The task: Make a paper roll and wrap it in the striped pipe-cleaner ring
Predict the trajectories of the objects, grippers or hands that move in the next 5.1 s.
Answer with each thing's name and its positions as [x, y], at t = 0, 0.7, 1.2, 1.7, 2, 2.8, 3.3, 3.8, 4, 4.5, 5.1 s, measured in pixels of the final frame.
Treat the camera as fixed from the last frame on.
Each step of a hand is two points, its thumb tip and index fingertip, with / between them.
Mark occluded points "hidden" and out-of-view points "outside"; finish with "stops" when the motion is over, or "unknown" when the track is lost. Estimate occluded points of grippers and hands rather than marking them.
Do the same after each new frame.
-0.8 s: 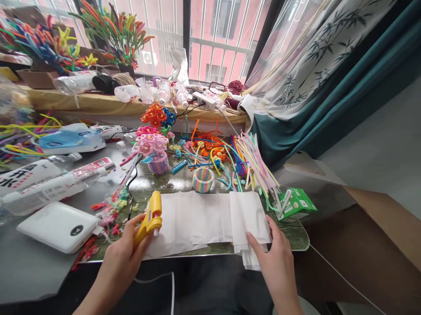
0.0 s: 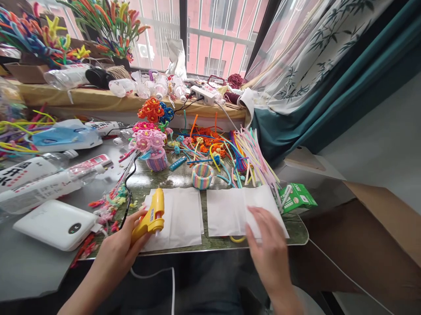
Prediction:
yellow hot glue gun: [154, 215] [164, 212] [179, 200] [181, 201] [180, 202] [181, 201] [178, 210] [177, 216] [178, 218] [176, 228] [174, 243]
left hand: [147, 231]/[145, 215] [166, 223]/[160, 242] [182, 208]/[178, 221] [183, 208]/[178, 221] [182, 210]/[177, 223] [182, 210]/[177, 222] [180, 219]/[174, 233] [179, 228]/[172, 245] [181, 230]/[172, 248] [177, 241]/[168, 261] [176, 257]/[168, 279]
right hand: [248, 226]/[246, 208] [207, 235]/[204, 215] [207, 215]/[196, 204] [208, 215]/[196, 204] [208, 216]/[196, 204] [207, 214]/[198, 204] [209, 217]/[198, 203] [211, 218]/[200, 203] [212, 219]/[199, 206] stops

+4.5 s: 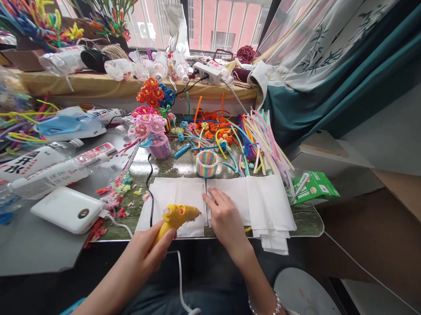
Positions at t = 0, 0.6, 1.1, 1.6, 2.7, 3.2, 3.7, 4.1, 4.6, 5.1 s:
yellow hot glue gun: [178, 216] [175, 231] [170, 207] [173, 198] stops
long folded white paper strip: [262, 207] [262, 207] [262, 207] [262, 207] [259, 208] [254, 208] stops
left hand: [178, 230]/[171, 248] [176, 246]/[170, 265] [162, 224]/[165, 211] [168, 212]/[166, 195] stops
right hand: [217, 208]/[202, 195] [217, 208]/[203, 195] [213, 211]/[209, 196] [216, 223]/[213, 211] [225, 215]/[220, 210] [216, 216]/[210, 212] [220, 215]/[214, 210] [220, 213]/[216, 208] [212, 218]/[206, 215] [213, 224]/[206, 210]

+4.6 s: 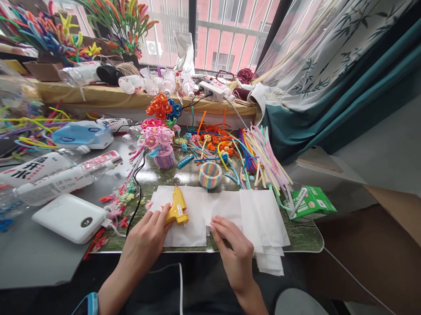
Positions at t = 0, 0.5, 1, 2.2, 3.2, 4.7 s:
yellow hot glue gun: [178, 208] [178, 209] [178, 209] [176, 208] [177, 209] [156, 204]
long folded white paper strip: [255, 221] [258, 223] [258, 222] [258, 222] [260, 224] [275, 220]
left hand: [171, 221]/[171, 204] [172, 221]/[170, 204] [172, 221]/[171, 203] [172, 221]/[170, 204] [172, 221]/[170, 204] [150, 220]/[148, 199]
right hand: [216, 230]/[210, 226] [218, 235]/[210, 221] [213, 239]/[203, 218] [194, 242]/[198, 215] [218, 249]/[205, 241] [293, 231]/[299, 232]

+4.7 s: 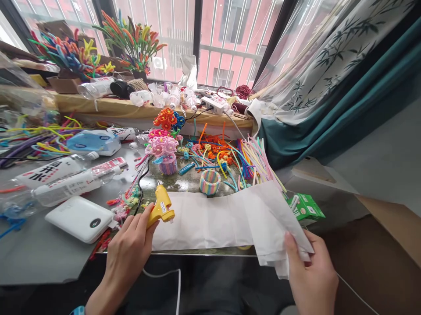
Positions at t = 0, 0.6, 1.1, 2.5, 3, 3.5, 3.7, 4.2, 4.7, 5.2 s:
yellow hot glue gun: [162, 207] [165, 207] [177, 215] [183, 202] [193, 200] stops
long folded white paper strip: [271, 226] [291, 223] [249, 219] [253, 226] [255, 225] [260, 224] stops
white paper sheet: [181, 221] [218, 226] [214, 226] [225, 221] [227, 222] stops
left hand: [156, 221]/[155, 202] [159, 221]/[157, 204] [170, 228]/[168, 212] [187, 211]/[181, 221] [196, 205]/[191, 217] stops
right hand: [286, 233]/[292, 236] [321, 236]/[325, 227] [252, 230]/[264, 216] [222, 240]/[215, 230] [219, 219]/[213, 212] [213, 212]/[206, 208] stops

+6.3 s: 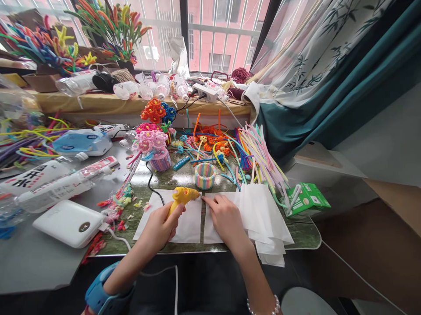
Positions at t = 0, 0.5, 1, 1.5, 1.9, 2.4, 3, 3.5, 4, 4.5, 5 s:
yellow hot glue gun: [183, 197] [182, 197] [182, 200] [180, 209] [179, 220] [176, 232] [164, 257] [174, 209] stops
left hand: [185, 204]/[183, 215] [185, 204]/[183, 215] [184, 208]/[181, 220] [182, 218]/[180, 230] [180, 230]/[172, 247] [175, 243]/[165, 263] [158, 271]/[164, 249] [164, 223]/[168, 205] stops
right hand: [213, 207]/[203, 197] [212, 206]/[201, 195] [213, 206]/[202, 196] [213, 207]/[202, 197] [213, 207]/[202, 196] [212, 207]/[202, 196] [213, 207]/[202, 196] [216, 228]/[212, 210] [226, 234]/[215, 222] [223, 234]/[211, 223] [218, 235]/[206, 223]

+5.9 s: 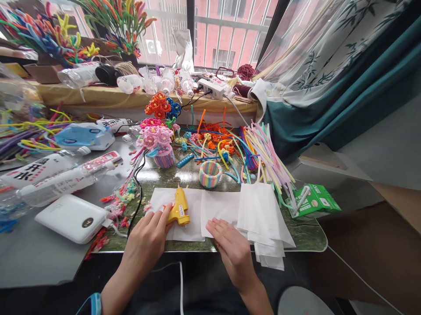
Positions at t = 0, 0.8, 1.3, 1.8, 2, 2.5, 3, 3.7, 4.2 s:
right hand: [218, 236]/[204, 225] [221, 236]/[204, 228] [217, 237]/[201, 227] [209, 245]/[201, 231] [210, 243]/[201, 231] [192, 221]/[198, 199] [191, 218]/[198, 195] [184, 247]/[193, 217] [190, 212]/[198, 193]

